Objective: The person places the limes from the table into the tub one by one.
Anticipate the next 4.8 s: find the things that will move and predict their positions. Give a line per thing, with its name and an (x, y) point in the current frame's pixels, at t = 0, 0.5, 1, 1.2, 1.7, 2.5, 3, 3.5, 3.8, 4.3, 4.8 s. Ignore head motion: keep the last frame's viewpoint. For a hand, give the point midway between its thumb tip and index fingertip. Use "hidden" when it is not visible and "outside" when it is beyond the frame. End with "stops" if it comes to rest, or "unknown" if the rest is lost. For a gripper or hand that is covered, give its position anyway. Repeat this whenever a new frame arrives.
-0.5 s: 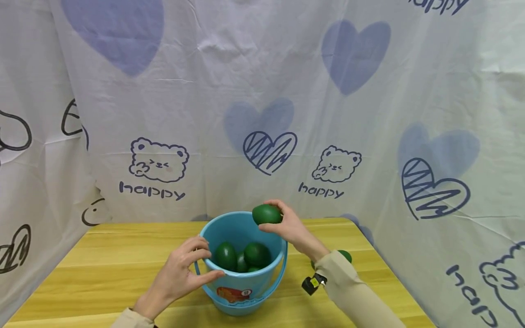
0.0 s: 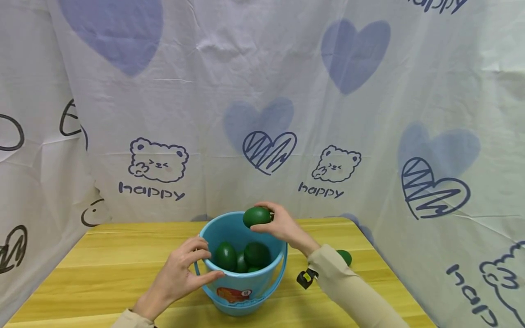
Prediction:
green lime: (257, 217) (238, 238) stops
right hand: (252, 214) (253, 212) (261, 211) (267, 211) (288, 212) (314, 226) (334, 233) (338, 245) (336, 247) (334, 249) (336, 252)

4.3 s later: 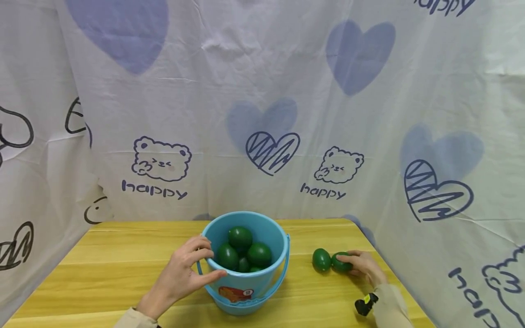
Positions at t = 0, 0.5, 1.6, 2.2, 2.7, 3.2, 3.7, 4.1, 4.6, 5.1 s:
green lime: (342, 261) (347, 263) (352, 246) (332, 234) (315, 229) (305, 225) (297, 223) (285, 224) (275, 228) (271, 233)
right hand: (336, 250) (337, 253) (338, 234) (319, 224) (302, 222) (293, 221) (285, 218) (275, 219) (265, 223) (260, 227)

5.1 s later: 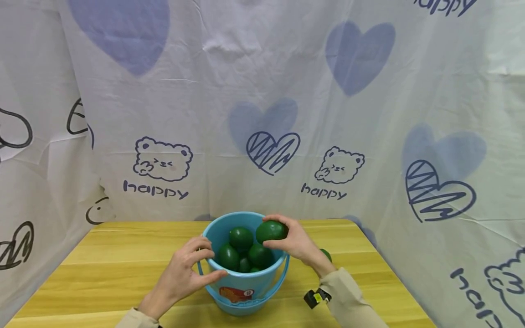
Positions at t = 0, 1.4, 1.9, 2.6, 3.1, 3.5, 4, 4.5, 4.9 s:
green lime: (272, 233) (255, 267) stops
right hand: (261, 227) (275, 219) (290, 221) (303, 226) (325, 234) (329, 241) (321, 244) (316, 246) (316, 246)

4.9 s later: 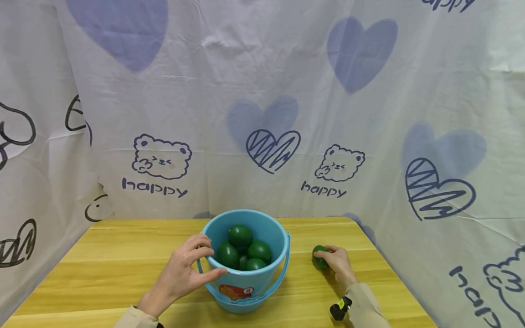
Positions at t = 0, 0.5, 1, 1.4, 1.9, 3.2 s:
green lime: (321, 257) (321, 249) (319, 240) (313, 233) (300, 225) hidden
right hand: (315, 244) (315, 237) (307, 228) (302, 224) (290, 215) unknown

